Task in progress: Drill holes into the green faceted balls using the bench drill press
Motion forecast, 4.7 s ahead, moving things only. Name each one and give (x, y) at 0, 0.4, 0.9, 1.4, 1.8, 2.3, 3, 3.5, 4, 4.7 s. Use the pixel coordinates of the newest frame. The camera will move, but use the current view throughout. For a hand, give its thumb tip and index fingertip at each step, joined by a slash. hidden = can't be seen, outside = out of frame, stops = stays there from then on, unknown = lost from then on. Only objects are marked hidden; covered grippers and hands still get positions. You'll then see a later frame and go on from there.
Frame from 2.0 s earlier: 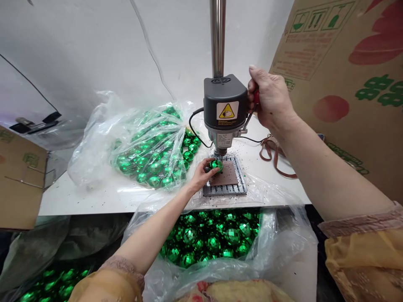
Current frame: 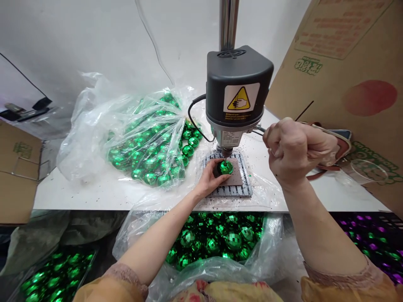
drill press feed lever with red knob: (262, 131) (262, 133) (263, 137) (268, 121) (267, 122) (270, 117) (277, 120) (276, 119) (265, 131) (261, 134)
green faceted ball: (225, 168) (226, 168) (226, 168) (217, 175) hidden hidden hidden hidden hidden hidden
green faceted ball: hidden hidden hidden hidden hidden (199, 150) (220, 164) (225, 167) stops
left hand: (231, 175)/(224, 161) (232, 175)/(224, 161) (232, 175)/(224, 161) (225, 183)/(218, 171) (209, 217)/(214, 209) (201, 147)/(202, 144) (224, 170)/(220, 156) (231, 174)/(225, 158) stops
right hand: (282, 122)/(285, 156) (271, 141)/(283, 162) (265, 149)/(279, 168) (283, 53)/(288, 103) (281, 57)/(283, 104) (291, 50)/(282, 107) (319, 30)/(284, 103) (315, 35)/(284, 102) (289, 117)/(284, 152) (274, 141)/(283, 162)

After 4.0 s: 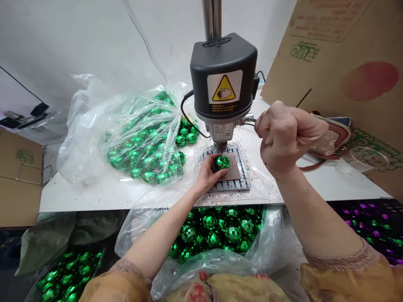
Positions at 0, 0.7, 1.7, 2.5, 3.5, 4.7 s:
drill press feed lever with red knob: (253, 122) (251, 125) (254, 114) (254, 112) (257, 110) (255, 102)
green faceted ball: (222, 162) (222, 163) (214, 196) hidden hidden hidden
green faceted ball: (181, 158) (181, 158) (181, 158) (169, 152) (213, 159) (219, 158)
left hand: (228, 169)/(220, 156) (228, 169)/(220, 155) (221, 203)/(215, 189) (179, 159)/(184, 153) (218, 161)/(213, 150) (223, 161)/(218, 151)
right hand: (274, 106)/(275, 143) (262, 132)/(275, 153) (268, 42)/(279, 87) (274, 30)/(268, 93) (284, 19)/(273, 92) outside/(269, 56)

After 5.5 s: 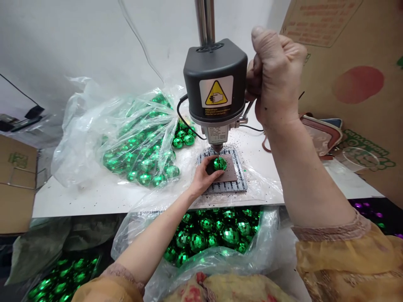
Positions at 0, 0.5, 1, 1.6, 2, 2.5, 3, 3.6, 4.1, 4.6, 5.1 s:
drill press feed lever with red knob: (249, 106) (244, 125) (244, 126) (244, 124) (244, 119) (245, 117) (247, 116) (250, 119) (248, 118) (245, 122) (245, 124)
green faceted ball: (220, 164) (219, 164) (219, 164) (219, 165) (208, 227) hidden hidden hidden hidden hidden hidden
green faceted ball: (188, 140) (188, 140) (188, 140) (188, 140) (188, 140) (188, 142) (196, 145) (212, 159) (217, 163) stops
left hand: (224, 170)/(218, 157) (224, 170)/(217, 158) (224, 170)/(217, 158) (224, 170)/(217, 158) (214, 234)/(213, 217) (192, 148)/(193, 145) (195, 140)/(194, 138) (215, 162)/(209, 153) (221, 170)/(216, 157) stops
right hand: (251, 3)/(260, 68) (267, 102)/(269, 140) (261, 131)/(271, 152) (262, 106)/(267, 141) (261, 60)/(260, 109) (266, 62)/(262, 109) (269, 58)/(263, 110) (270, 56)/(265, 109) (271, 58)/(267, 108) (269, 87)/(265, 130) (263, 123)/(269, 150)

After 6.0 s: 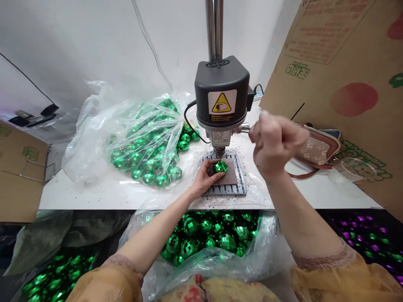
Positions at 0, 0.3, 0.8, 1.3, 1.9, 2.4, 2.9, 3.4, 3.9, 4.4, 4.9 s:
drill press feed lever with red knob: (247, 129) (250, 130) (247, 126) (248, 123) (251, 125) (252, 126) (252, 124) (252, 124) (250, 117) stops
green faceted ball: (220, 168) (213, 194) hidden hidden hidden hidden hidden hidden hidden hidden hidden
green faceted ball: (183, 145) (183, 145) (183, 145) (187, 141) (209, 162) (207, 162) (216, 165) (218, 165) stops
left hand: (226, 172)/(219, 162) (220, 193)/(215, 183) (197, 216)/(209, 212) (192, 147)/(191, 140) (210, 162)/(204, 154) (209, 162)/(207, 153) (220, 171)/(218, 157) (224, 171)/(217, 159) (225, 170)/(219, 159) (225, 170)/(219, 157) (222, 166)/(219, 156)
right hand: (266, 103)/(264, 138) (264, 81)/(264, 112) (262, 79)/(261, 117) (262, 76)/(262, 116) (270, 69)/(265, 117) (270, 71)/(265, 117) (271, 74)/(265, 117) (270, 74)/(265, 117) (270, 33)/(261, 93) (287, 24)/(262, 91) (285, 22)/(261, 92)

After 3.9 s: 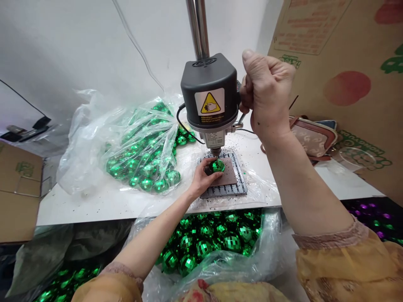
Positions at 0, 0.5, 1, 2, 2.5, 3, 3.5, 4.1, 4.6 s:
drill press feed lever with red knob: (242, 116) (242, 116) (243, 116) (238, 130) (239, 132) (238, 127) (239, 127) (236, 122) (237, 122)
green faceted ball: (217, 167) (217, 165) (218, 164) (217, 167) (217, 167) (216, 166) (182, 230) hidden hidden
green faceted ball: hidden hidden hidden hidden hidden hidden hidden (182, 138) (190, 144)
left hand: (223, 171)/(216, 159) (223, 170)/(216, 157) (220, 167)/(216, 156) (224, 174)/(217, 161) (224, 174)/(217, 161) (224, 172)/(215, 161) (190, 241)/(193, 227) (182, 147)/(189, 142) (194, 145)/(191, 138)
right hand: (253, 25)/(251, 90) (268, 13)/(251, 88) (267, 11)/(250, 88) (254, 117)/(263, 147) (251, 137)/(266, 158) (252, 102)/(259, 134) (251, 71)/(254, 112) (253, 76)/(254, 115) (252, 73)/(252, 115)

